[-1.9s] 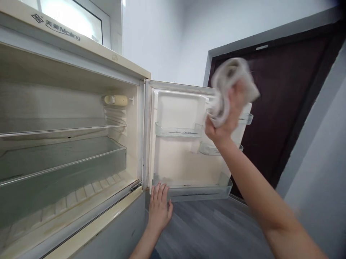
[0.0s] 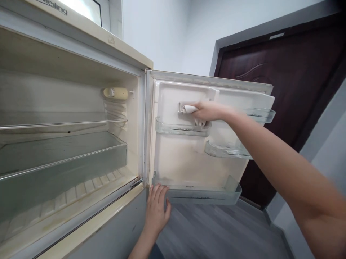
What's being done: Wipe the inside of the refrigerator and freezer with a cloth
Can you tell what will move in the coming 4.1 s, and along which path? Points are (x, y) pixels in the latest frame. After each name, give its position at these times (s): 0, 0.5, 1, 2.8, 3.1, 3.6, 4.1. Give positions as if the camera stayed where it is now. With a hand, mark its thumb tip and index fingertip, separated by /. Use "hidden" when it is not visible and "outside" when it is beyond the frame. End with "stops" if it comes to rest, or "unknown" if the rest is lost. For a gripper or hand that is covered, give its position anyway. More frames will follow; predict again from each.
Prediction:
white cleaning cloth: (192, 113) (176, 122) (198, 92) (187, 142) (192, 144) (223, 149) (253, 83)
refrigerator door with clear shelves: (203, 137) (206, 137) (206, 138) (211, 139) (211, 140) (209, 139) (206, 138)
right hand: (194, 114)/(189, 113) (168, 124)/(168, 125) (194, 88)/(189, 91) (180, 148)/(168, 137) (187, 149)/(179, 138) (220, 160)/(206, 152) (257, 87)/(257, 77)

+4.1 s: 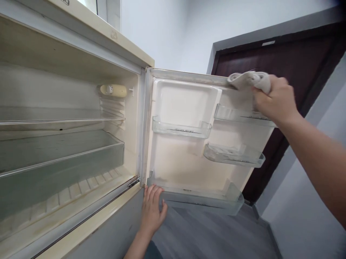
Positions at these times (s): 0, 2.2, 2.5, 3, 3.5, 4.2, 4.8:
white cleaning cloth: (250, 86) hidden (249, 80) (253, 88) (242, 85) (272, 98) (248, 110)

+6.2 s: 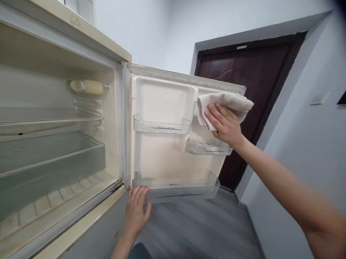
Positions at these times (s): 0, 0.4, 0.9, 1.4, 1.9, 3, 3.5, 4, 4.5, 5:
white cleaning cloth: (224, 108) (236, 122) (219, 125) (202, 125) (210, 125) (196, 144) (202, 144) (239, 142) (224, 147) (210, 152)
right hand: (209, 127)/(202, 113) (230, 132)/(215, 126) (212, 130)/(201, 125) (198, 133)/(189, 124) (206, 132)/(199, 125) (193, 136)/(197, 146) (205, 140)/(203, 147) (249, 132)/(242, 134) unknown

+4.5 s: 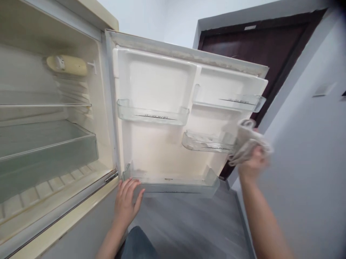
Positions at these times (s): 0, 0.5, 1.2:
white cleaning cloth: (224, 138) (208, 144) (232, 146)

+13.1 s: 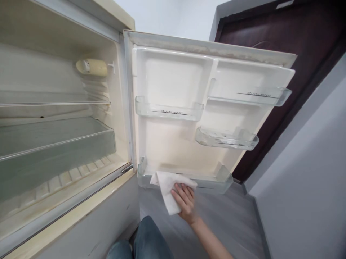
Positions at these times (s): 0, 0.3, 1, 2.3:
white cleaning cloth: (172, 189) (207, 182) (204, 184) (193, 179)
refrigerator door with clear shelves: (200, 117) (198, 114) (190, 113) (190, 114)
right hand: (179, 201)/(172, 191) (204, 197)/(207, 184) (197, 177)/(192, 175) (197, 172)/(190, 166)

